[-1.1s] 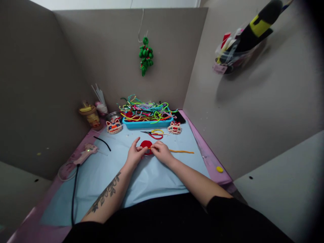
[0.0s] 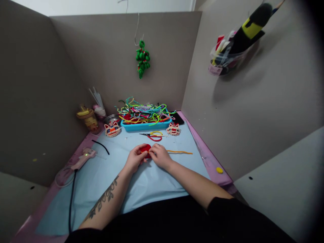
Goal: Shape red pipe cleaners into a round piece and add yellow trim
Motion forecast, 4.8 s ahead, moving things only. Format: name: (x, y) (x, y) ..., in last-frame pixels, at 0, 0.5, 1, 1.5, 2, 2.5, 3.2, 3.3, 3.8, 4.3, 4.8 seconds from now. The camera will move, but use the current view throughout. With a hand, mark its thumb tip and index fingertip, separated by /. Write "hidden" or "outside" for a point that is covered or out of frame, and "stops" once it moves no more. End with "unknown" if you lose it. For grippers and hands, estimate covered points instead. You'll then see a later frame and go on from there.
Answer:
round red pipe cleaner piece: (146, 150) (145, 150) (138, 146) (134, 144) (134, 144) (136, 145) (144, 146) (144, 147) (149, 151) (145, 147) (144, 147)
yellow pipe cleaner: (173, 152) (173, 152) (157, 142) (156, 141) (155, 141) (154, 137) (156, 138) (156, 139) (153, 144) stops
left hand: (149, 151)/(147, 145) (149, 151)/(147, 147) (140, 146)/(138, 142) (136, 144)/(133, 140) (135, 144)/(132, 140) (137, 145)/(134, 140) (144, 147)/(142, 142) (144, 147)/(143, 142) (147, 152)/(147, 146) (143, 147)/(142, 142) (147, 148)/(145, 143)
right hand: (150, 152)/(148, 154) (151, 151)/(150, 151) (160, 143)/(158, 143) (165, 143)/(164, 139) (164, 142)/(161, 142) (164, 141)/(163, 143) (157, 141)/(159, 142) (156, 142)/(159, 143) (154, 147)/(158, 148) (155, 144)/(158, 138) (147, 152)/(145, 150)

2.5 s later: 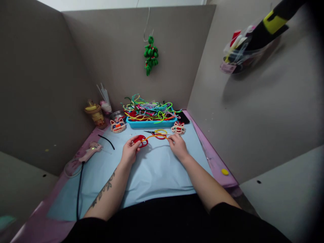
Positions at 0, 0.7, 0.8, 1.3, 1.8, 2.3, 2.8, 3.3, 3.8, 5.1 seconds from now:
round red pipe cleaner piece: (141, 141) (149, 143) (149, 144) (154, 148) (150, 143) (149, 144) (146, 141) (146, 142) (151, 145) (145, 141)
yellow pipe cleaner: (159, 135) (161, 136) (161, 136) (158, 142) (158, 140) (158, 141) (146, 151) (147, 151) (148, 142) (154, 154)
left hand: (142, 142)/(139, 137) (149, 144)/(147, 139) (149, 144)/(148, 139) (152, 149)/(152, 143) (149, 144)/(147, 139) (151, 145)/(149, 140) (147, 142)/(144, 138) (148, 143)/(145, 138) (151, 145)/(149, 141) (146, 142)/(143, 138)
right hand: (169, 140)/(168, 141) (162, 139)/(164, 140) (161, 139)/(163, 140) (159, 145)/(163, 145) (160, 142)/(163, 136) (152, 149)/(149, 147) (149, 168)/(146, 173) (159, 144)/(157, 142) (159, 144)/(157, 146) (152, 153)/(149, 151)

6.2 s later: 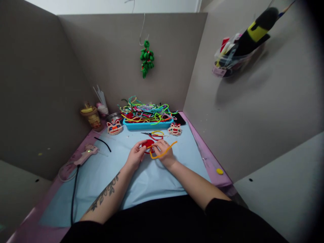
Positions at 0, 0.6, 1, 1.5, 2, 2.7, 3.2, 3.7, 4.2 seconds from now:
left hand: (147, 146)/(147, 142) (146, 146)/(144, 141) (147, 146)/(143, 145) (148, 147)/(144, 145) (149, 148)/(145, 146) (150, 148)/(145, 146) (150, 150)/(146, 147) (150, 151)/(148, 149) (148, 148)/(144, 146)

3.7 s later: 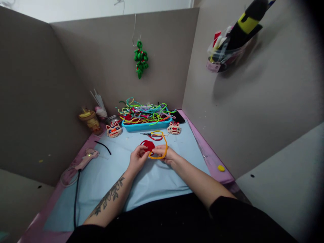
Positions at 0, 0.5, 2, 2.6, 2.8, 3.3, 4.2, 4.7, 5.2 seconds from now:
yellow pipe cleaner: (164, 155) (162, 152) (160, 136) (161, 137) (160, 136) (160, 136) (160, 135) (154, 136) (150, 138)
left hand: (150, 152)/(147, 150) (147, 149)/(143, 147) (148, 148)/(141, 143) (147, 148)/(142, 142) (148, 148)/(142, 142) (147, 147)/(142, 142) (143, 145)/(140, 142) (145, 148)/(143, 141) (147, 152)/(143, 140)

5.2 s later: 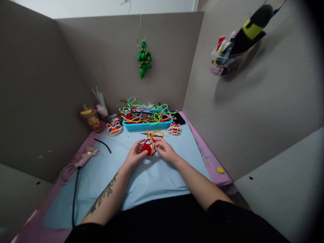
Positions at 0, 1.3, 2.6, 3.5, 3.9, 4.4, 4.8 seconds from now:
yellow pipe cleaner: (151, 138) (148, 142) (146, 139) (147, 140) (143, 141) (142, 142) (138, 139)
left hand: (148, 151)/(144, 140) (148, 150)/(146, 140) (148, 150)/(145, 142) (150, 150)/(145, 141) (151, 152)/(146, 142) (150, 150)/(145, 141) (142, 145)/(140, 139)
right hand: (154, 148)/(154, 149) (152, 150)/(153, 151) (152, 148)/(152, 145) (151, 149)/(152, 151) (150, 149)/(152, 150) (152, 148)/(154, 150) (152, 155)/(149, 155)

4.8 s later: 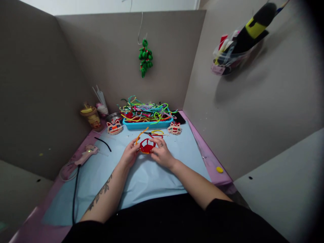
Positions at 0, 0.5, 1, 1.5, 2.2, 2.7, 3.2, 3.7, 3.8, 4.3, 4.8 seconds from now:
yellow pipe cleaner: (138, 138) (134, 149) (143, 158) (146, 152) (141, 146) (167, 152) (164, 159) (159, 153) (161, 155) (162, 146) (164, 147)
left hand: (142, 144)/(140, 139) (132, 140)/(132, 137) (145, 149)/(147, 149) (147, 148)/(148, 149) (154, 156)/(158, 156) (162, 167)/(164, 162) (151, 151)/(152, 147) (151, 151)/(151, 146) (151, 151)/(151, 146) (148, 149)/(144, 140) (151, 150)/(145, 139)
right hand: (151, 154)/(149, 154) (156, 148)/(155, 150) (153, 149)/(152, 151) (151, 151)/(150, 151) (151, 152)/(149, 153) (154, 146)/(153, 147) (153, 147)/(152, 148) (154, 146)/(154, 147) (154, 146)/(154, 145) (154, 146)/(152, 144) (155, 144)/(153, 143)

